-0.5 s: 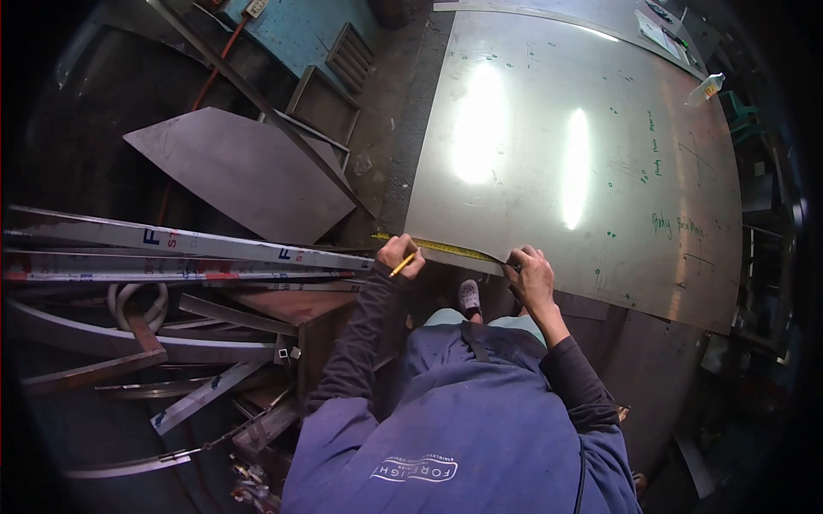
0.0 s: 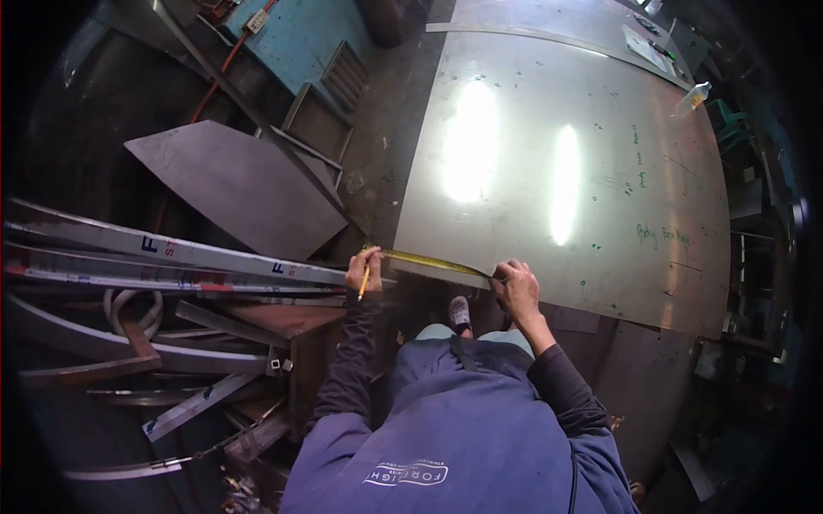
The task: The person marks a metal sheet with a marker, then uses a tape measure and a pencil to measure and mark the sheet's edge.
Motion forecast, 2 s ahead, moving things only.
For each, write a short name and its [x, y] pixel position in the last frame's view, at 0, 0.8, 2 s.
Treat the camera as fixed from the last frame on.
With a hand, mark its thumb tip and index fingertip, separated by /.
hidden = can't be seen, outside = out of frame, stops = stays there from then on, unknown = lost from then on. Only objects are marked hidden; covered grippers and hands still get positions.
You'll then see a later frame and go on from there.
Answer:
yellow pencil: [364, 281] [374, 276] [380, 272]
left hand: [376, 254]/[376, 250] [390, 254]/[393, 259] [399, 255]/[387, 256]

